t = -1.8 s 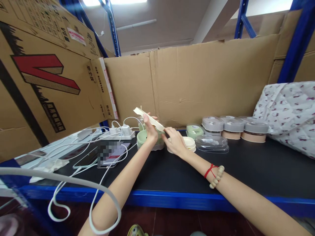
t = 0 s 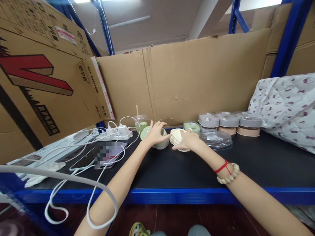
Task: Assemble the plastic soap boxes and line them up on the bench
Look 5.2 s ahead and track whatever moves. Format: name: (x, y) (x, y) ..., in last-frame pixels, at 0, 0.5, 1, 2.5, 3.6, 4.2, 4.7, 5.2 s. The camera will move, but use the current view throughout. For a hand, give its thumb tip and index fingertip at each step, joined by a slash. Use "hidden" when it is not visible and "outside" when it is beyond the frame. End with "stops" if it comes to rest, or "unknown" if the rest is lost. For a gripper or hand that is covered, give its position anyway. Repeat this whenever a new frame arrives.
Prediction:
cream soap box tray: (179, 136) (175, 132) (179, 127) stops
stack of cream soap box trays: (181, 144) (175, 139) (182, 134) stops
green soap box with slotted top: (154, 137) (156, 134) (158, 131) stops
green soap box base: (192, 128) (192, 128) (192, 128) (193, 125) (174, 127) (171, 126) stops
clear plastic soap box lid: hidden hidden hidden hidden (183, 125) (217, 135) (215, 136) hidden
left hand: (169, 135)/(167, 126) (163, 136)/(164, 127) (162, 134)/(166, 125) (174, 130)/(173, 124) (173, 121)/(179, 124) (157, 120)/(174, 124) stops
right hand: (173, 150)/(179, 133) (173, 144)/(174, 132) (181, 136)/(184, 126) (186, 126)/(189, 120) (175, 117)/(178, 116) (212, 141)/(200, 131) (221, 147)/(208, 132) unknown

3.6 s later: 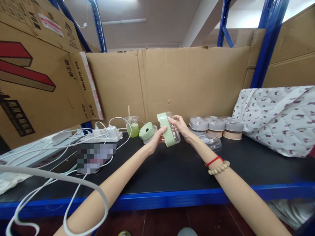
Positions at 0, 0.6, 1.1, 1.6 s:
clear plastic soap box lid: (174, 128) (205, 137) (203, 139) hidden
left hand: (165, 124)/(170, 126) (149, 122)/(166, 126) stops
right hand: (167, 119)/(170, 118) (201, 144)/(190, 133) (209, 149)/(198, 135) unknown

